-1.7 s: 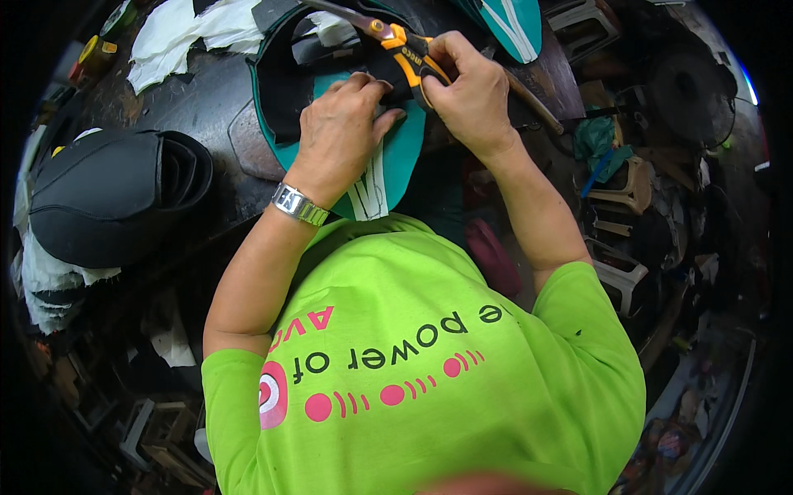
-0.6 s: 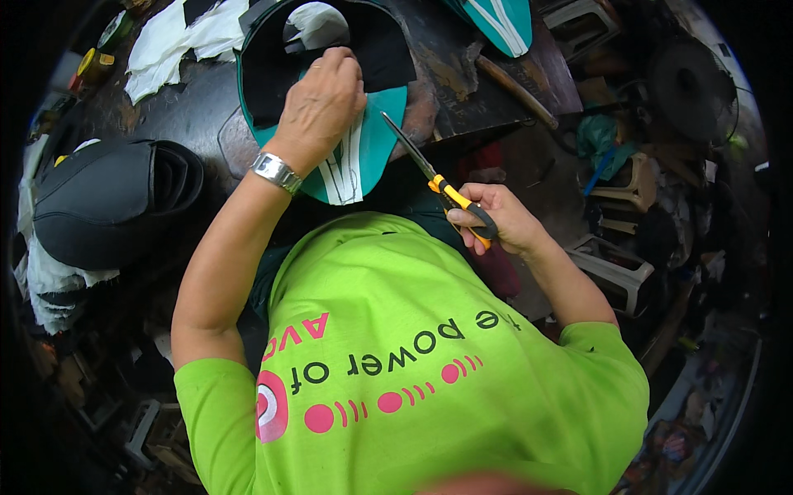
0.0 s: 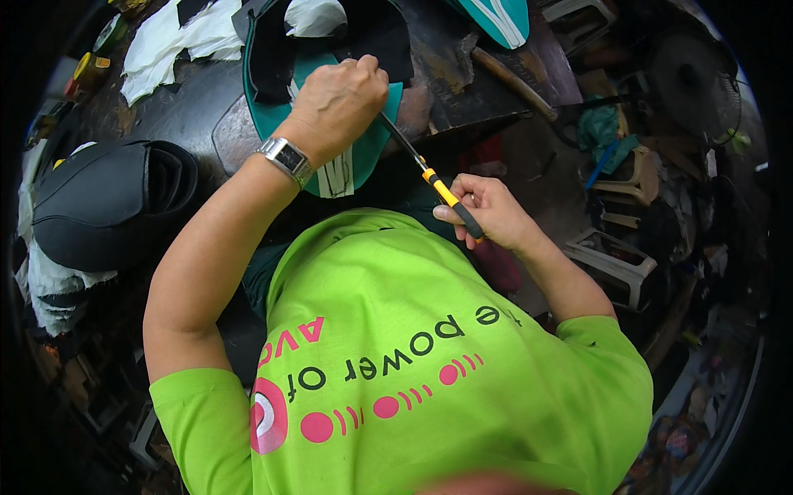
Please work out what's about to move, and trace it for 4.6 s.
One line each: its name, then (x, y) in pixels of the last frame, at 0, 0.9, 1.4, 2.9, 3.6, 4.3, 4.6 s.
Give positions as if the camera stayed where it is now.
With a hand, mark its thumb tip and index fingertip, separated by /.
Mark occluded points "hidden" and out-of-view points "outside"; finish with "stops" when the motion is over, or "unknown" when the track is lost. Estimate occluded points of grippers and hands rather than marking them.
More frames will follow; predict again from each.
yellow and black scissors: (429, 174) (447, 148) (438, 108) (435, 133) stops
left hand: (362, 89)/(364, 82) (261, 151)/(286, 93) (340, 136)/(337, 130) (346, 103)/(358, 98) (348, 102)/(357, 92) (357, 109)/(351, 101) (328, 93)/(314, 101)
right hand: (432, 212)/(450, 207) (457, 189)/(479, 182) (446, 151)/(472, 151) (446, 172)/(474, 170) (447, 172)/(473, 169) (445, 172)/(472, 168) (442, 177)/(472, 169)

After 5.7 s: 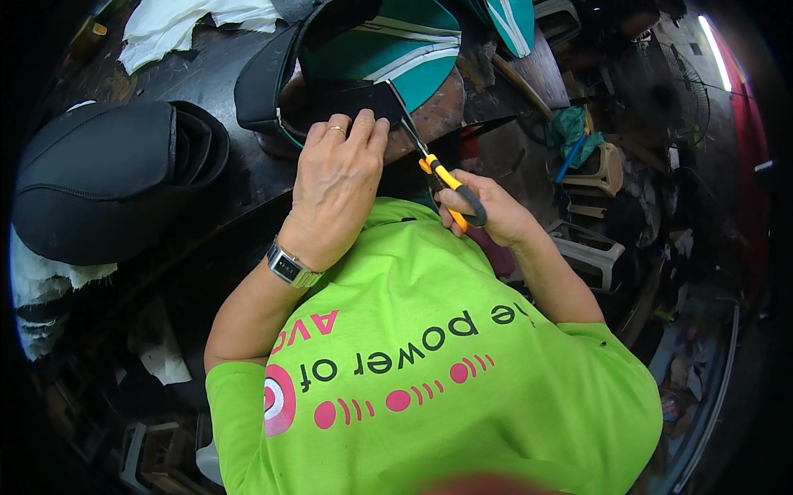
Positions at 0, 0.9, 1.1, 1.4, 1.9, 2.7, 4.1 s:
yellow and black scissors: (429, 161) (429, 166) (429, 166) (429, 167) (424, 165) (428, 160) (446, 150)
teal and black shoe upper: (349, 62) (350, 64) (350, 64) (349, 64) (353, 61) (363, 57) (371, 63)
left hand: (358, 158)/(378, 121) (364, 148)/(376, 119) (364, 147)/(374, 116) (377, 136)/(368, 117) (379, 126)/(370, 114) (382, 112)/(378, 101) (394, 89)/(400, 85)
right hand: (436, 194)/(437, 196) (441, 196)/(442, 203) (441, 195)/(440, 203) (449, 188)/(443, 203) (435, 194)/(438, 203) (434, 189)/(437, 197) (459, 192)/(481, 177)

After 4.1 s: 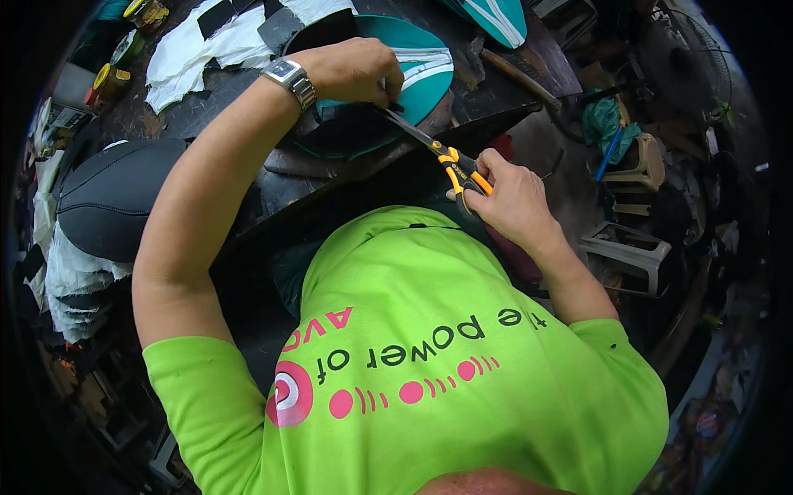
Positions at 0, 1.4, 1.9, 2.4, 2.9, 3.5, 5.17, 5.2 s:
yellow and black scissors: (445, 153) (453, 164) (452, 164) (495, 110) outside (393, 73) (446, 158) (445, 159)
teal and black shoe upper: (359, 80) (372, 93) (375, 95) (353, 89) (354, 95) (309, 114) stops
left hand: (384, 102)/(391, 96) (405, 109)/(409, 106) (408, 106)/(410, 102) (437, 192)/(449, 178) (360, 157)/(377, 141) (355, 161)/(361, 145) (359, 130)/(349, 102) (358, 129)/(349, 103)
right hand: (461, 193)/(484, 177) (460, 208)/(493, 200) (464, 203)/(494, 193) (483, 155)/(493, 147) (385, 29)/(385, 16) (381, 129)/(390, 105) (466, 182)/(473, 183) (466, 183)/(473, 184)

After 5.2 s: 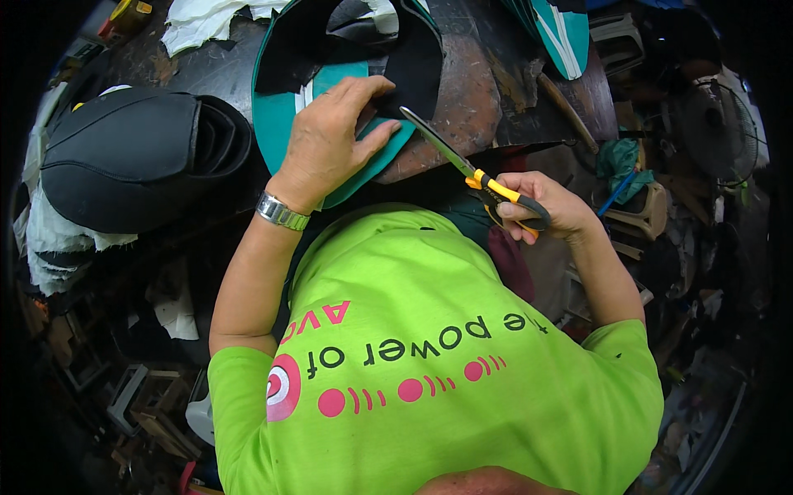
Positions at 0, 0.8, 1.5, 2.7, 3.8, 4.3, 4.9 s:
yellow and black scissors: (476, 178) (495, 159) (461, 171) (465, 167) (485, 27) (453, 27) (436, 13)
teal and black shoe upper: (343, 89) (360, 88) (390, 75) (385, 89) (388, 93) (376, 104) (378, 116)
left hand: (394, 125)/(392, 94) (257, 108)/(289, 90) (354, 121)/(353, 111) (351, 143)/(354, 127) (440, 41)/(439, 13) (416, 42)/(433, 35) (408, 53)/(432, 46)
right hand: (492, 210)/(496, 209) (504, 193)/(501, 189) (472, 200)/(481, 202) (493, 175)/(494, 198) (465, 80)/(478, 57) (439, 75)/(451, 54) (427, 60)/(442, 43)

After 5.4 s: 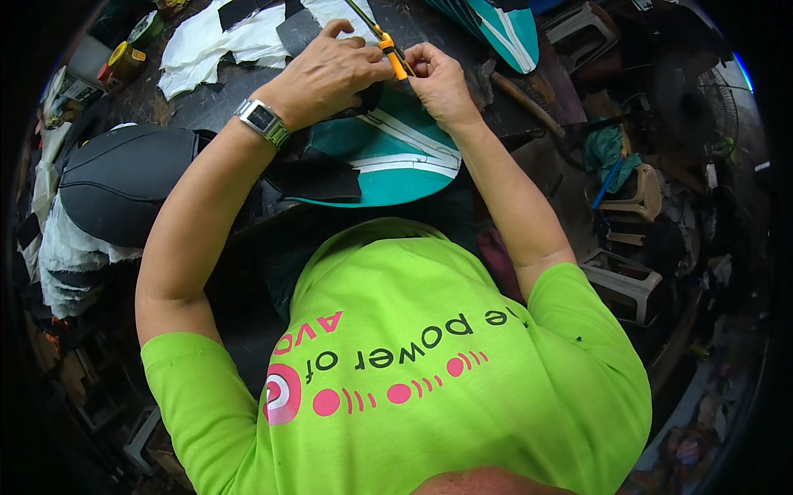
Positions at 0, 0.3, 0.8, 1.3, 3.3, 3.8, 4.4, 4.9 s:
yellow and black scissors: (385, 43) (376, 45) (448, 95) (433, 127) hidden hidden (417, 32) (417, 32)
teal and black shoe upper: (353, 134) (349, 134) (351, 133) (343, 137) (332, 114) stops
white fabric lining with black tab: (332, 12) (332, 12) (332, 12) (332, 12) outside outside outside (324, 120)
left hand: (356, 88)/(384, 71) (348, 102)/(362, 92) (355, 92)/(363, 81) (368, 83)/(375, 73) (300, 47)/(290, 31) outside outside (331, 158)/(332, 153)
right hand: (393, 78)/(397, 63) (392, 77)/(395, 62) (479, 125)/(484, 104) (469, 158)/(477, 137) (340, 17)/(337, 13) (349, 19)/(345, 13) outside (413, 91)/(380, 87)

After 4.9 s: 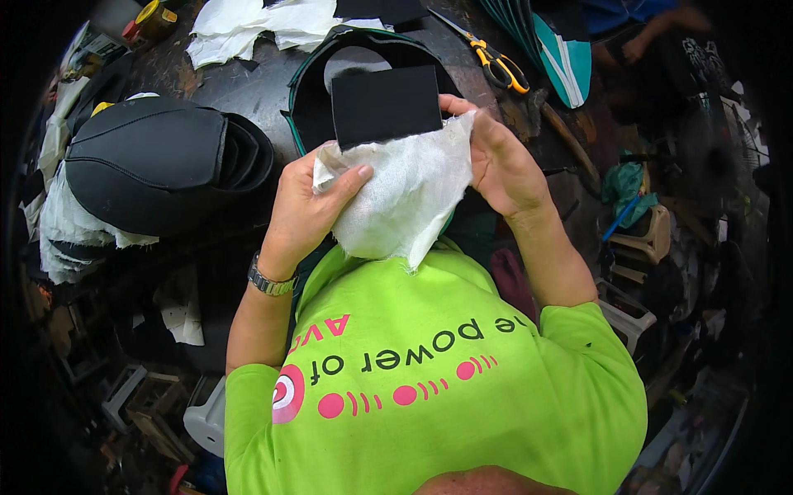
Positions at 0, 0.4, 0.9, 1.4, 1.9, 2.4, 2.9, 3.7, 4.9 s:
white fabric lining with black tab: (396, 167) (393, 171) (397, 204) (387, 172) (381, 175) (390, 173) (387, 174) (400, 171) (398, 163)
left hand: (370, 170)/(370, 162) (345, 154)/(349, 159) (349, 202)/(345, 182) (341, 168)/(350, 149) (344, 175)/(342, 138) (58, 286)/(63, 287) (301, 210)/(288, 173) (347, 182)/(359, 160) (340, 168)/(349, 148)
right hand: (471, 118)/(433, 103) (444, 141)/(441, 115) (442, 178)/(434, 152) (429, 129)/(417, 106) (431, 132)/(419, 111) (427, 138)/(420, 111) (429, 130)/(418, 106) (448, 141)/(433, 121) (439, 128)/(425, 110)

